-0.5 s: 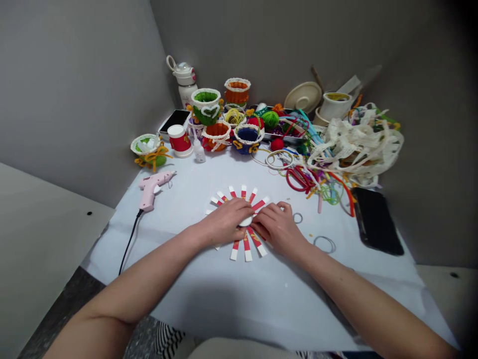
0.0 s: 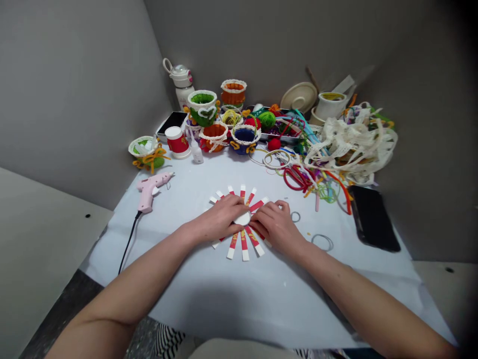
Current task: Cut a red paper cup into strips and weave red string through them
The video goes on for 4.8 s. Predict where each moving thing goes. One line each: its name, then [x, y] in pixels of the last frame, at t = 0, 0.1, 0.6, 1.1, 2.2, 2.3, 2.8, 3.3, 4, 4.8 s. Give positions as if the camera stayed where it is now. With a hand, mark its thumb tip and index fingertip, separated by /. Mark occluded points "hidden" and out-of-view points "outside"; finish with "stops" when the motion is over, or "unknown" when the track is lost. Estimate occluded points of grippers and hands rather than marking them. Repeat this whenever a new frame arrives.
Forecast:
gray string: [322, 241] [321, 242] [322, 243] [330, 258] [330, 302] [329, 300] [324, 248] stops
left hand: [242, 225]/[251, 217] [242, 225]/[250, 219] [239, 224]/[254, 219] [247, 226]/[254, 217] [247, 229]/[254, 220] [247, 228]/[254, 220] [240, 227]/[257, 220] [237, 225]/[253, 223] [251, 236]/[252, 221] [248, 231]/[251, 215]
right hand: [250, 220]/[252, 222] [251, 220]/[253, 223] [256, 223]/[253, 226] [267, 240]/[262, 242] [267, 212]/[268, 218] [268, 207]/[269, 211] [251, 224]/[252, 223] [250, 221]/[253, 224] [250, 220]/[254, 225] [254, 221]/[253, 223]

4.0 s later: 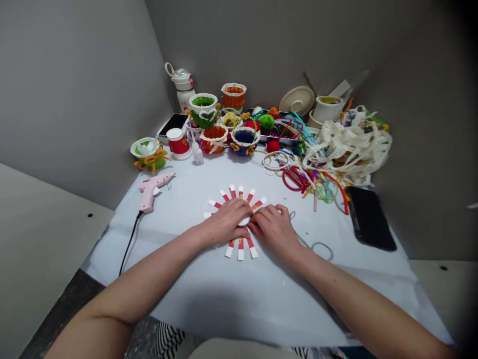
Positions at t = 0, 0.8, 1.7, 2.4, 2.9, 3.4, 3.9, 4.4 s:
gray string: [321, 248] [323, 248] [331, 257] [341, 319] [327, 292] [326, 292] [324, 246] [323, 245]
left hand: [251, 236]/[252, 221] [248, 230]/[250, 214] [246, 228]/[252, 215] [245, 225]/[252, 216] stops
right hand: [250, 219]/[253, 224] [253, 220]/[253, 223] [266, 246]/[264, 250] [273, 234]/[272, 237] [260, 212]/[262, 211] [253, 219]/[252, 221] stops

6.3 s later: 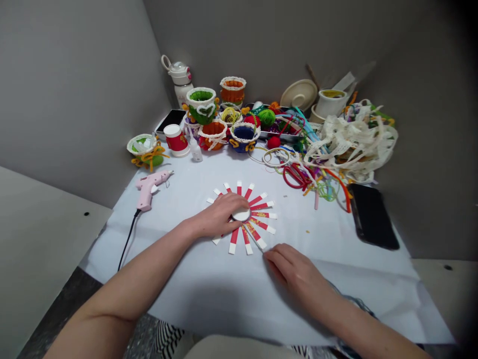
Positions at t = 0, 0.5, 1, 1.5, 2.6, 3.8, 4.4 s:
gray string: [354, 303] [328, 287] [323, 240] [319, 238] [320, 238] [321, 239] [325, 241]
left hand: [242, 221]/[250, 213] [242, 221]/[251, 216] [242, 223]/[251, 216] [242, 221]/[247, 216] [239, 222]/[248, 219] [239, 224]/[249, 221] [236, 222]/[251, 224]
right hand: [272, 261]/[265, 263] [261, 212]/[267, 218] [252, 217]/[251, 215] [253, 216]/[252, 222] [251, 215]/[253, 219] [253, 219]/[253, 222] [258, 224]/[260, 227]

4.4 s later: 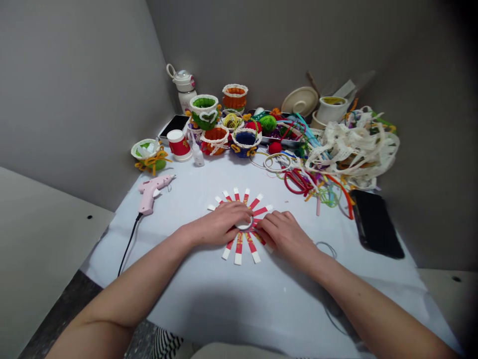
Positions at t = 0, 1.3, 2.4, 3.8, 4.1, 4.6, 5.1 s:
gray string: [326, 248] [273, 240] [327, 299] [331, 317] [333, 321] stops
left hand: [236, 227]/[251, 229] [236, 228]/[257, 227] [235, 229]/[259, 226] [242, 230]/[251, 222] [243, 228]/[253, 221] [246, 229]/[253, 219] [250, 235]/[252, 218]
right hand: [259, 229]/[260, 232] [280, 239]/[278, 244] [265, 207]/[268, 212] [253, 226]/[252, 229] [252, 224]/[254, 229] [259, 226]/[259, 229] [262, 234]/[261, 239]

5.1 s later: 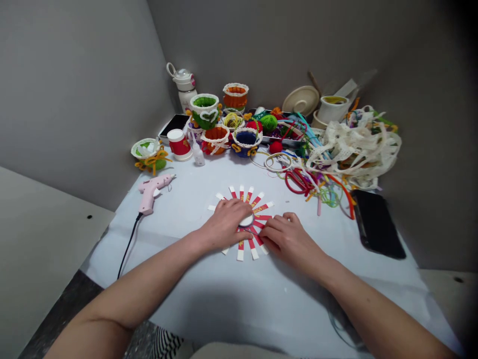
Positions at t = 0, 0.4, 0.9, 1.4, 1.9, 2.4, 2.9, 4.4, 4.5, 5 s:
red paper cup cut into strips: [246, 220] [246, 220] [245, 221] [245, 222] [247, 221] [246, 220] [243, 214] [263, 228] [259, 222] [259, 227]
left hand: [251, 235]/[253, 218] [252, 236]/[254, 218] [252, 237]/[254, 219] [248, 233]/[256, 222] [243, 227]/[250, 224] [242, 227]/[248, 226] [243, 222]/[252, 207] [265, 241]/[268, 212] [261, 235]/[265, 209] [259, 238]/[268, 212]
right hand: [263, 234]/[262, 239] [268, 253]/[274, 265] [273, 225]/[276, 231] [262, 218]/[259, 214] [255, 223]/[254, 225] [255, 222]/[255, 226] [275, 215]/[274, 211] [265, 232]/[268, 233] [268, 230]/[265, 225] [271, 231]/[268, 228]

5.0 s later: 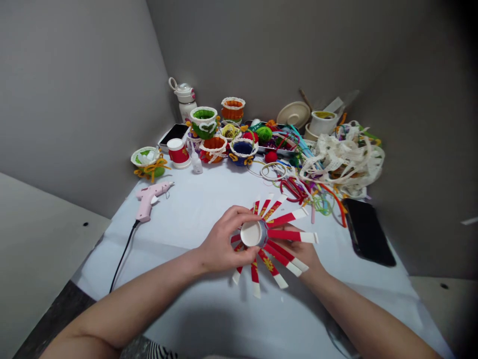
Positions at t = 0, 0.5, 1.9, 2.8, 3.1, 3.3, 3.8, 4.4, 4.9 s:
red paper cup cut into strips: [255, 234] [255, 235] [237, 216] [246, 232] [246, 232] [246, 232] [246, 232] [242, 228] [244, 228]
gray string: [332, 331] [333, 332] [336, 308] [333, 323] [332, 328] [322, 264] [319, 263] [332, 325] [339, 333]
left hand: [255, 246]/[264, 220] [254, 244]/[268, 221] [233, 220]/[247, 210] [237, 239]/[258, 234] [241, 240]/[258, 233] [245, 241]/[258, 232] [249, 242]/[257, 230] [238, 231]/[253, 228] [246, 237]/[257, 225]
right hand: [267, 238]/[264, 236] [265, 239]/[260, 237] [277, 250]/[277, 261] [270, 223]/[268, 220] [252, 243]/[253, 237] [251, 239]/[252, 242] [253, 234]/[256, 240] [263, 244]/[259, 250] [275, 265]/[278, 279]

